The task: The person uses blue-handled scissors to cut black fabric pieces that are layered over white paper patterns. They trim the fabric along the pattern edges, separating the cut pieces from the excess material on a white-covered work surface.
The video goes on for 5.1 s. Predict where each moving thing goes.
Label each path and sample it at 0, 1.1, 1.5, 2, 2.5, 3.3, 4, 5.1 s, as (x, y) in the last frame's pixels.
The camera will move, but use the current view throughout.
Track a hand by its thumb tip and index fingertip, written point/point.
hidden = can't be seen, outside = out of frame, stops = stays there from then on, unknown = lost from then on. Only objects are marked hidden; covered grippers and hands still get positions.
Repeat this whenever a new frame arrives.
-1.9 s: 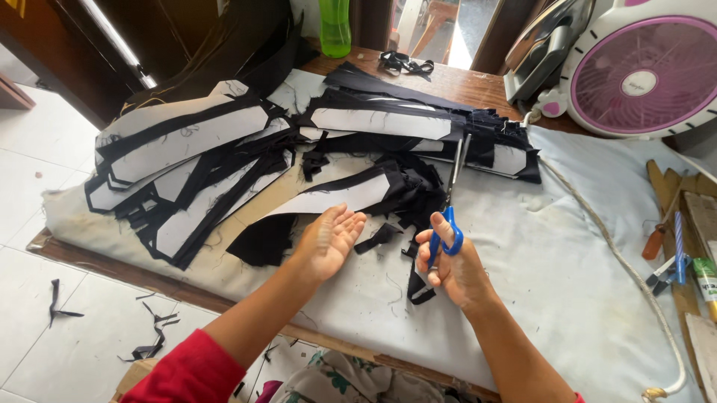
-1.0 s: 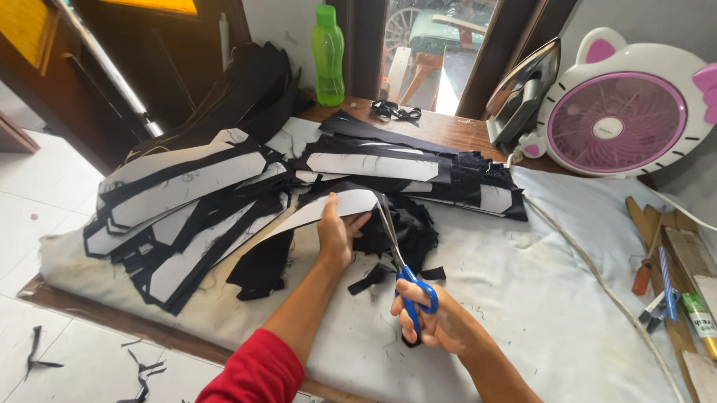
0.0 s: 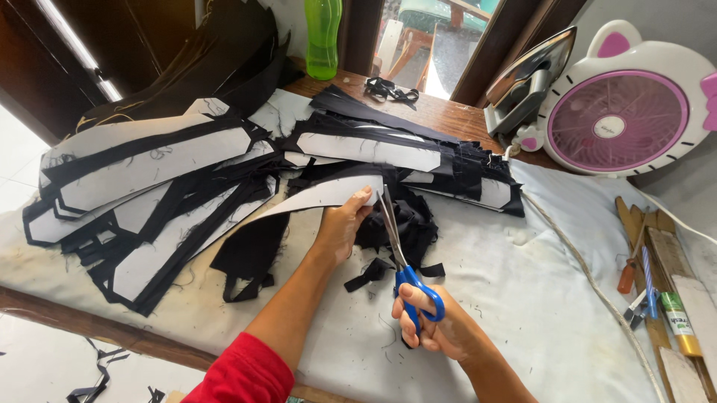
blue-handled scissors: (403, 266) (417, 258) (416, 260) (423, 254) (425, 254) (449, 242) (402, 275) (400, 276)
black fabric strip with white pattern: (303, 203) (322, 218) (318, 218) (331, 224) (334, 224) (331, 219) (289, 192) (286, 191)
left hand: (366, 193)/(373, 188) (390, 205)/(369, 238) (387, 203)/(372, 232) (399, 216)/(403, 234) (400, 218)/(394, 187) (401, 218)/(403, 224) (348, 183)/(355, 191) (346, 181)/(348, 192)
right hand: (401, 286)/(396, 315) (411, 274)/(401, 304) (405, 278)/(405, 307) (414, 271)/(406, 299) (418, 270)/(407, 300) (442, 255)/(420, 276) (398, 296)/(408, 323) (394, 298)/(407, 325)

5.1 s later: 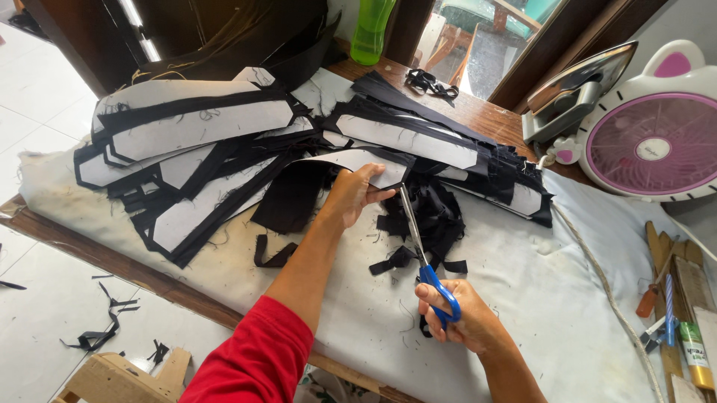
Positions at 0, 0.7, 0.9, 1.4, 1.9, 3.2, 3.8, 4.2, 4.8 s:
blue-handled scissors: (425, 265) (437, 257) (475, 240) (534, 244) (528, 252) (443, 245) (433, 248) (431, 250) (436, 248)
black fabric strip with white pattern: (325, 167) (325, 165) (417, 204) (437, 281) (462, 233) (355, 177) (341, 185) (336, 183) (346, 186)
left hand: (383, 165)/(383, 177) (384, 169)/(390, 179) (427, 239)/(443, 235) (417, 328)/(405, 314) (484, 316)/(478, 240) (414, 173)/(412, 174) (402, 172)/(413, 197) (390, 170)/(398, 174) (408, 181)/(416, 194)
right hand: (417, 286)/(425, 313) (427, 275)/(428, 304) (480, 251)/(437, 266) (506, 244)/(498, 245) (493, 244)/(485, 250) (446, 266)/(417, 288) (435, 270)/(415, 295) (426, 270)/(420, 298) (433, 268)/(419, 293)

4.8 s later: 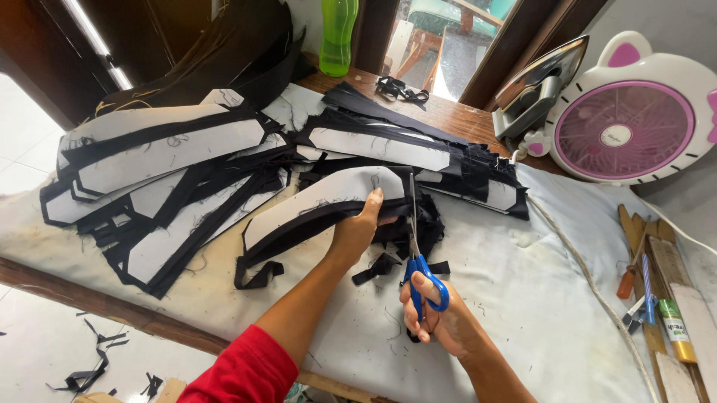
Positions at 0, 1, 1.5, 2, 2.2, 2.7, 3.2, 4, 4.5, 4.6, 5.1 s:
blue-handled scissors: (416, 254) (415, 256) (416, 255) (416, 256) (414, 258) (410, 261) (410, 263) (408, 265) (399, 275) (397, 276) (395, 280)
black fabric strip with white pattern: (320, 201) (320, 198) (319, 196) (322, 197) (321, 197) (316, 189) (317, 190) (301, 174) (288, 169) stops
left hand: (381, 191)/(391, 203) (378, 189)/(386, 195) (377, 188)/(384, 199) (381, 190)/(388, 198) (378, 190)/(381, 205) (368, 203)/(352, 206) (369, 205)/(351, 211) (349, 180)/(344, 181) (336, 177)/(317, 198) stops
right hand: (414, 275)/(403, 301) (407, 275)/(408, 303) (407, 275)/(410, 305) (406, 277)/(410, 305) (403, 280)/(408, 308) (408, 282)/(401, 309) (405, 281)/(405, 310) (406, 285)/(400, 313) (395, 299)/(402, 324) (393, 300)/(403, 326) (388, 304)/(403, 330)

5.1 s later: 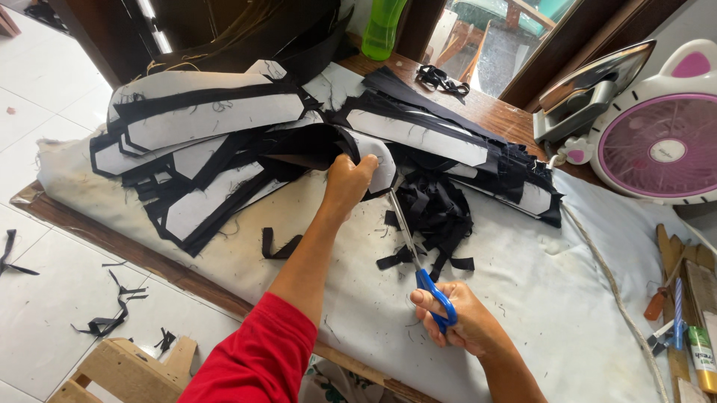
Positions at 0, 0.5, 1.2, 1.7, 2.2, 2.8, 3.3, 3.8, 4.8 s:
blue-handled scissors: (420, 269) (419, 268) (423, 265) (420, 263) (492, 238) (497, 240) (520, 237) (555, 243) (450, 249)
black fabric strip with white pattern: (327, 143) (326, 143) (293, 114) (149, 66) (207, 99) stops
black fabric strip with white pattern: (417, 137) (417, 137) (417, 137) (417, 137) (417, 137) (420, 132) (442, 178) (489, 283) (384, 261)
left hand: (373, 163)/(352, 180) (374, 161)/(351, 177) (322, 121)/(308, 151) (228, 68)/(229, 83) (410, 148)/(414, 149) (433, 124)/(424, 136) (466, 176)/(459, 189) (527, 267)/(507, 243) (426, 194)/(421, 198)
right hand: (411, 291)/(422, 319) (411, 292)/(421, 318) (410, 288)/(420, 313) (410, 287)/(418, 311) (469, 247)/(458, 270) (474, 245)/(462, 268) (500, 240)/(473, 247) (531, 268)/(524, 236) (449, 271)/(427, 292)

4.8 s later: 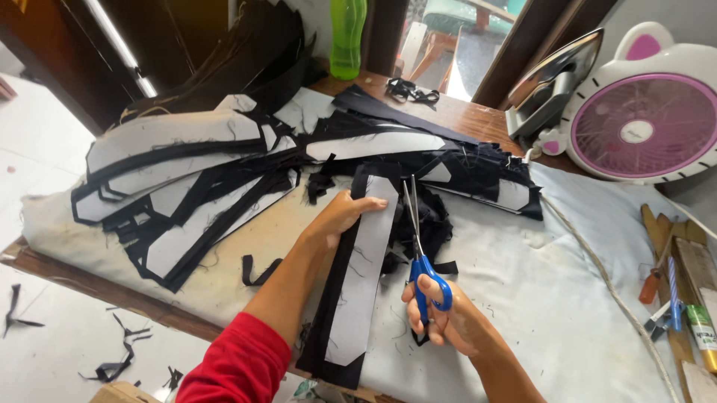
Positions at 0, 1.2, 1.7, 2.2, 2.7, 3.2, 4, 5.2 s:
blue-handled scissors: (420, 255) (411, 262) (453, 241) (501, 243) (484, 233) (425, 248) (423, 249) (432, 247)
black fabric strip with white pattern: (356, 274) (343, 284) (350, 290) (375, 288) (350, 277) (322, 199) (332, 204) (342, 211)
left hand: (388, 204)/(386, 208) (380, 216)/(365, 207) (401, 246)/(387, 230) (427, 262)/(431, 253) (416, 249)/(423, 268) (376, 182)/(382, 182) (394, 198)/(402, 199) (403, 207)/(408, 210)
right hand: (420, 277)/(403, 301) (405, 283)/(408, 310) (440, 256)/(423, 270) (466, 248)/(465, 259) (452, 251)/(452, 260) (426, 273)/(408, 296) (423, 269)/(409, 296) (424, 266)/(414, 294)

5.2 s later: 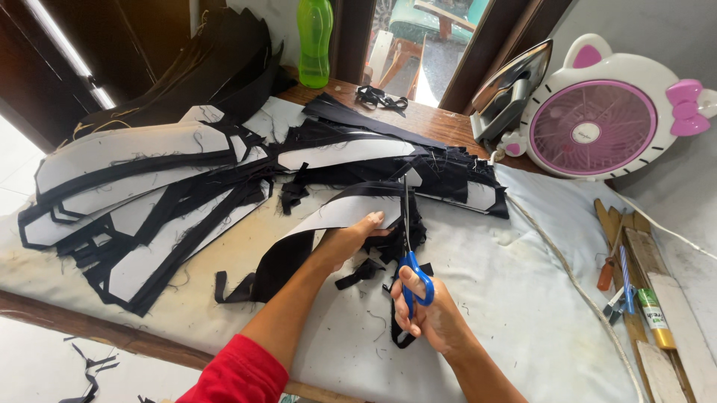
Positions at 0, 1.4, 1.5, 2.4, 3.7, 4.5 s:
blue-handled scissors: (409, 251) (389, 271) (386, 274) (384, 277) (418, 250) (417, 250)
black fabric strip with white pattern: (319, 219) (286, 202) (283, 201) (284, 203) (299, 192) (292, 200)
left hand: (379, 213)/(384, 215) (332, 194)/(347, 196) (327, 194)/(341, 199) (329, 196)/(333, 203) (286, 231)/(275, 231) (268, 180)/(275, 173)
right hand: (402, 269)/(395, 298) (388, 292)/(392, 322) (385, 296)/(391, 323) (378, 300)/(390, 326) (407, 264)/(404, 288) (404, 262)/(403, 288)

